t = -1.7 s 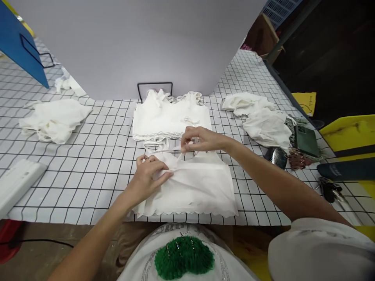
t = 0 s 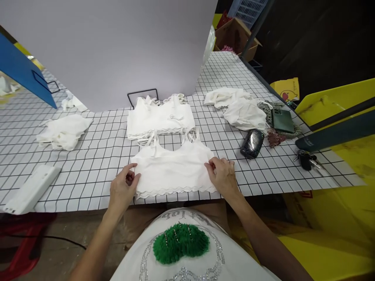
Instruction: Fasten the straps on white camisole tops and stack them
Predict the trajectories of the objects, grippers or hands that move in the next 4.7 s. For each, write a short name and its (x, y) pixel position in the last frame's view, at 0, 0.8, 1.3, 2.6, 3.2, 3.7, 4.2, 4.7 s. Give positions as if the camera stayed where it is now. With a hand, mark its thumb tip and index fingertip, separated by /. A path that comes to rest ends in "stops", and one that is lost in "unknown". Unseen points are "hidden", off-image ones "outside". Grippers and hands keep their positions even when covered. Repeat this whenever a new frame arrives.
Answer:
left hand: (139, 174)/(137, 167) (161, 162)/(164, 152) (182, 128)/(180, 130) (198, 146)/(200, 147) (191, 141)/(196, 141) (198, 153)/(202, 159) (202, 153)/(200, 157) (187, 161)/(185, 155)
right hand: (207, 163)/(210, 169) (201, 132)/(200, 135) (181, 121)/(183, 123) (201, 152)/(199, 153) (206, 179)/(203, 182) (205, 144)/(205, 150) (198, 155)/(193, 148) (197, 149)/(197, 151)

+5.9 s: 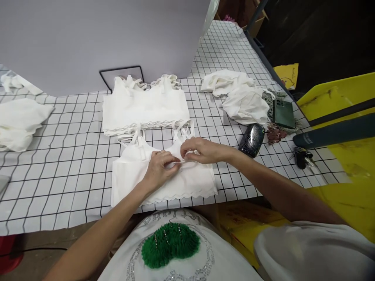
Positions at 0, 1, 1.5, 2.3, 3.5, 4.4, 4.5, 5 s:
white camisole top: (246, 104) (246, 104) (246, 104) (246, 104) outside (148, 127) (141, 142) outside
left hand: (180, 163)/(181, 166) (179, 164)/(179, 166) (180, 165)/(179, 166) (148, 187)/(146, 166) (143, 161)/(145, 139) unknown
right hand: (186, 157)/(184, 161) (184, 158)/(182, 163) (175, 137)/(182, 136) (187, 179)/(188, 154) unknown

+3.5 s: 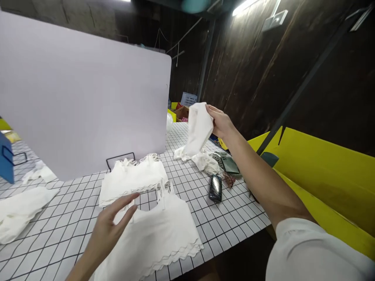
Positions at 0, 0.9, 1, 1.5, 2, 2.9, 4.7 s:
white camisole top: (198, 129) (138, 190) (134, 200) outside outside (147, 254) (132, 237)
left hand: (136, 208)/(137, 195) (87, 199)/(100, 191) (96, 199)/(100, 200) (98, 225)/(83, 238) unknown
right hand: (202, 105)/(198, 109) (162, 162)/(154, 162) (154, 174)/(154, 177) (140, 232)/(140, 227) (151, 241)/(139, 220) (179, 211)/(176, 209) (141, 166)/(127, 180)

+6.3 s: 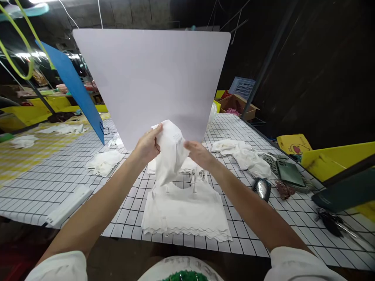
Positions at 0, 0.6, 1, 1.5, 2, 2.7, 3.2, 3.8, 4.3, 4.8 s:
white camisole top: (169, 152) (175, 160) (178, 160) (183, 155) (203, 145) (178, 172) (193, 158) (183, 168) (183, 161) (184, 141)
left hand: (162, 124)/(164, 127) (160, 134)/(159, 146) (166, 131)/(163, 138) (158, 135)/(156, 141) (186, 161)/(185, 151) (184, 149)/(192, 141) (187, 180)/(182, 181) (132, 137)/(131, 142) (173, 137)/(180, 133) (160, 133)/(156, 134)
right hand: (182, 141)/(176, 148) (173, 132)/(174, 139) (196, 154)/(194, 153) (208, 129)/(209, 134) (196, 124)/(196, 123) (181, 161)/(191, 165) (213, 132)/(192, 140) (239, 160)/(238, 163) (193, 122)/(194, 126) (221, 118)/(218, 119)

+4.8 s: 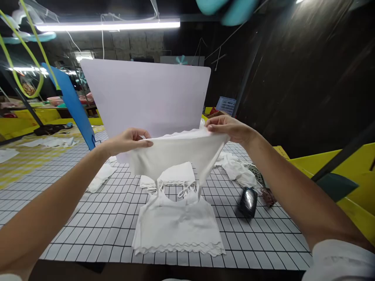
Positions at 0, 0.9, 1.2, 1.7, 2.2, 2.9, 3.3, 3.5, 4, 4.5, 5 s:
white camisole top: (176, 152) (177, 144) (176, 142) (178, 138) (177, 145) (174, 124) (175, 191) (177, 197) (177, 218) (176, 216) (178, 222)
left hand: (155, 145)/(151, 146) (155, 146)/(152, 146) (153, 135)/(148, 143) (141, 122)/(141, 127) (135, 133)/(132, 143) (140, 118)/(138, 114) (145, 192)/(146, 192) (143, 208)/(147, 206) (137, 232)/(148, 228) (147, 208)/(152, 204) (157, 174)/(153, 175)
right hand: (205, 133)/(204, 134) (202, 118)/(202, 123) (206, 115)/(206, 118) (213, 109)/(213, 114) (214, 124)/(215, 131) (209, 125)/(210, 125) (206, 190)/(206, 193) (213, 202)/(211, 203) (219, 233)/(213, 233) (213, 229)/(201, 217) (171, 181)/(168, 181)

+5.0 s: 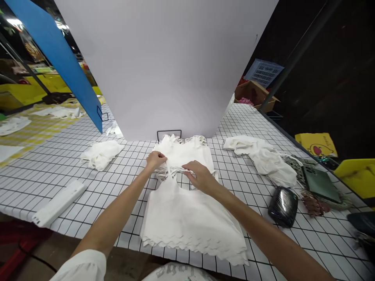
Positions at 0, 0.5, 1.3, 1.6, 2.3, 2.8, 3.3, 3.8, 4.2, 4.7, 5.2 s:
left hand: (168, 158)/(164, 159) (165, 156)/(164, 152) (172, 163)/(173, 166) (168, 166)/(170, 165) (178, 185)/(177, 186) (177, 187)/(175, 185) (175, 188)/(175, 187) (177, 193)/(176, 191) (173, 195)/(171, 189) (173, 200)/(172, 198) (172, 198)/(174, 202)
right hand: (186, 171)/(181, 170) (173, 157)/(170, 159) (166, 147)/(167, 149) (171, 152)/(164, 150) (171, 182)/(163, 174) (173, 185)/(163, 171) (177, 189)/(164, 173) (174, 196)/(162, 180) (177, 187)/(176, 191) (179, 190)/(179, 193) (175, 195)/(175, 198)

